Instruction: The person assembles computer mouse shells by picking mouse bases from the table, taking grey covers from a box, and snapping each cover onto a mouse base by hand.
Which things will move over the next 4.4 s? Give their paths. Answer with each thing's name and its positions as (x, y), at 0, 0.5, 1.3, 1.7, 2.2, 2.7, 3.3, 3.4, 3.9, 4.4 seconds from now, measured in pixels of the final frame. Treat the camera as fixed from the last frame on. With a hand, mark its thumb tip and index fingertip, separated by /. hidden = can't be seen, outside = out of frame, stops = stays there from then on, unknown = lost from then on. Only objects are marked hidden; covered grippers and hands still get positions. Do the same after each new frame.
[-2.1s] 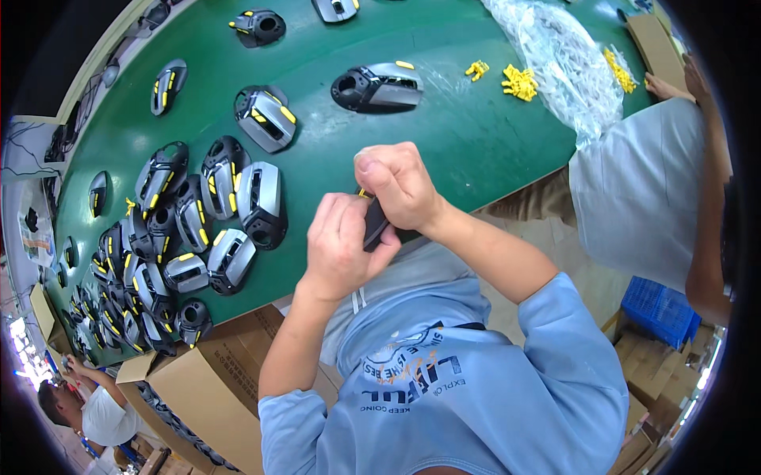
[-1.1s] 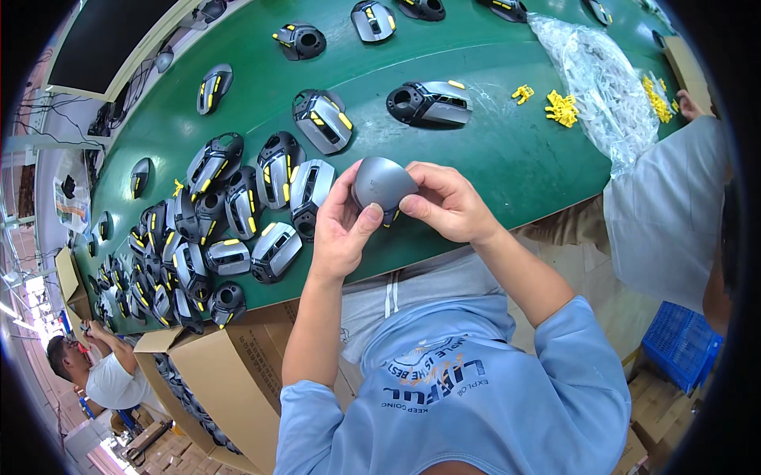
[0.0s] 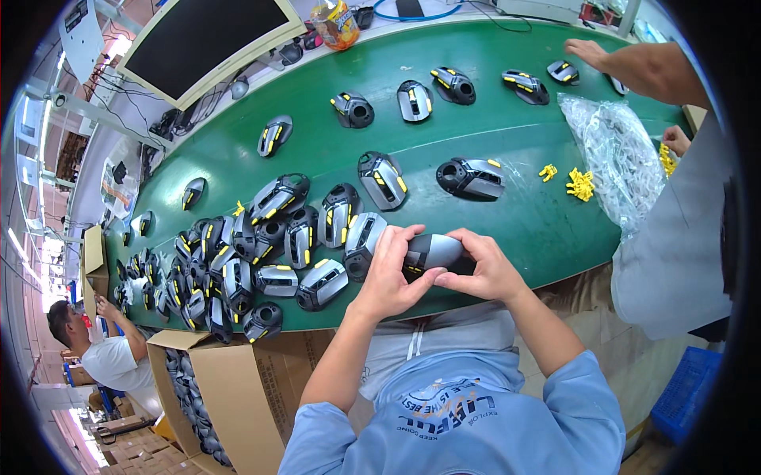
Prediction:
mouse shell with grey cover: (432, 253) (433, 259) (293, 146) (262, 150) stops
black and yellow mouse base: (352, 109) (352, 109) (352, 109) (336, 105) (363, 179) (355, 302) (430, 256) (412, 258) (420, 256) (427, 256)
grey mouse cover: hidden hidden hidden hidden hidden hidden hidden hidden (414, 322) (454, 259)
left hand: (436, 269)/(422, 226) (439, 274)/(427, 236) (294, 130)/(273, 148) (351, 106)/(314, 121) (385, 189)/(348, 153) (210, 361)/(189, 362) (183, 364)/(183, 363) (166, 379)/(164, 380) (407, 302)/(420, 318) (434, 274)/(413, 238)
right hand: (437, 285)/(442, 243) (435, 290)/(451, 258) (436, 295)/(433, 273) (433, 293)/(432, 276) (417, 280)/(430, 214) (408, 307)/(397, 271) (446, 227)/(444, 226) (435, 232)/(439, 212) (423, 329)/(417, 302) (472, 255)/(463, 255)

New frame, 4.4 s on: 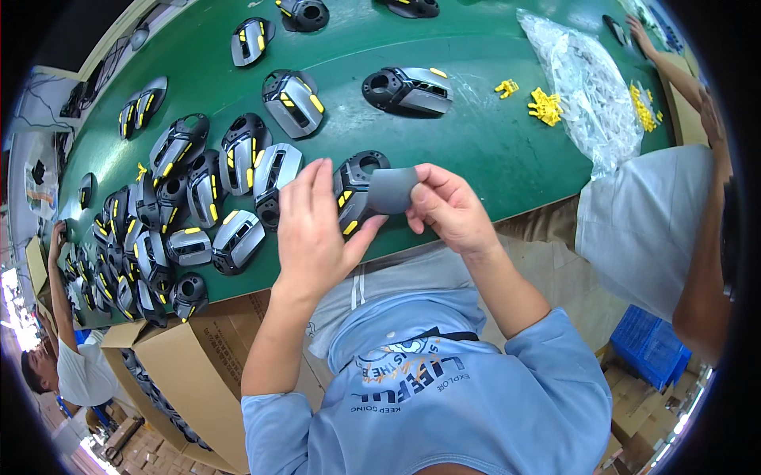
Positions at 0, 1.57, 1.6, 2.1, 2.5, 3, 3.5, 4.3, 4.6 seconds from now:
black and yellow mouse base: (357, 190) (360, 172) (359, 171) (361, 166) (359, 170) (364, 178) (375, 187) (371, 172) (359, 170)
grey mouse cover: (392, 190) (430, 222) (430, 222) (373, 163) (378, 152) (385, 162) (406, 174) (373, 147) (362, 159)
left hand: (369, 210)/(337, 168) (387, 190)/(340, 136) (388, 190)/(339, 135) (403, 198)/(356, 137) (388, 199)/(361, 139) (392, 202)/(367, 146) (397, 206)/(363, 151) (332, 163)/(349, 153) (369, 191)/(340, 136)
right hand: (417, 184)/(404, 185) (440, 208)/(447, 180) (441, 216)/(448, 188) (390, 156)/(389, 127) (390, 186)/(384, 136) (390, 197)/(386, 148) (410, 133)/(402, 147) (403, 110)/(364, 120) (376, 184)/(379, 170)

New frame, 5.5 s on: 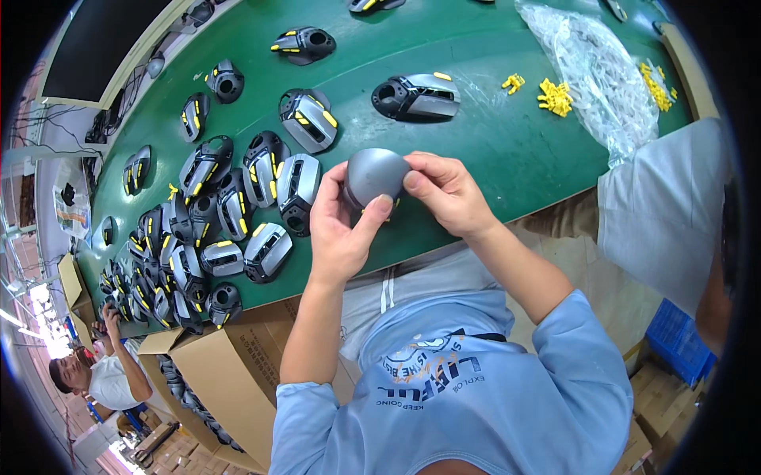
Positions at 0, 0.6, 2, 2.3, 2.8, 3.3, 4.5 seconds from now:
black and yellow mouse base: (373, 189) (384, 194) (177, 128) (160, 153) stops
grey mouse cover: (377, 177) (405, 189) hidden hidden hidden hidden hidden
black and yellow mouse base: (225, 81) (225, 81) (225, 81) (225, 81) (182, 105) (187, 134) (425, 167)
black and yellow mouse base: (206, 166) (206, 166) (206, 166) (235, 158) (259, 138) hidden (260, 121)
left hand: (385, 197)/(361, 160) (399, 214)/(360, 171) (219, 94)/(204, 118) (239, 149)/(220, 143) (210, 91)/(190, 126) (275, 156)/(232, 148) (264, 121)/(247, 102)
right hand: (401, 180)/(384, 167) (404, 231)/(416, 180) (424, 222)/(418, 196) (426, 222)/(422, 197) (425, 219)/(423, 194) (403, 229)/(395, 187) (461, 199)/(460, 163)

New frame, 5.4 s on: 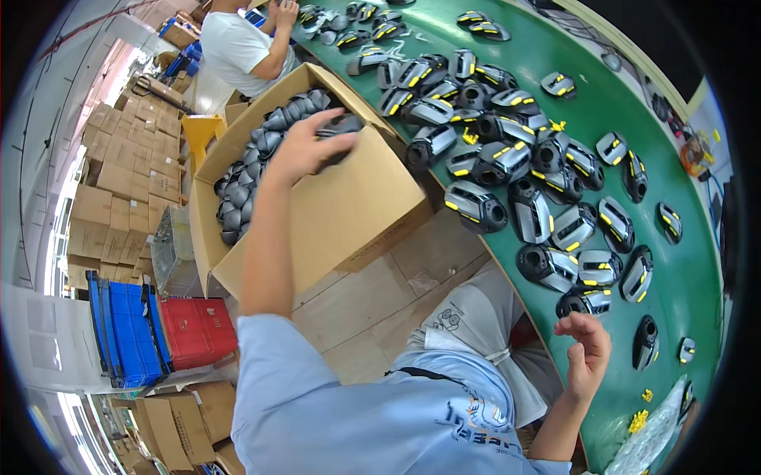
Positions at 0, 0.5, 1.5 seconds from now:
black and yellow mouse base: (337, 134) (326, 135) (601, 345)
grey mouse cover: hidden (373, 114) (600, 342)
left hand: (353, 138)/(348, 117) (310, 118)/(357, 116) (585, 366)/(601, 324)
right hand: (574, 347)/(573, 316) (581, 337)/(575, 325) (604, 350)/(618, 338)

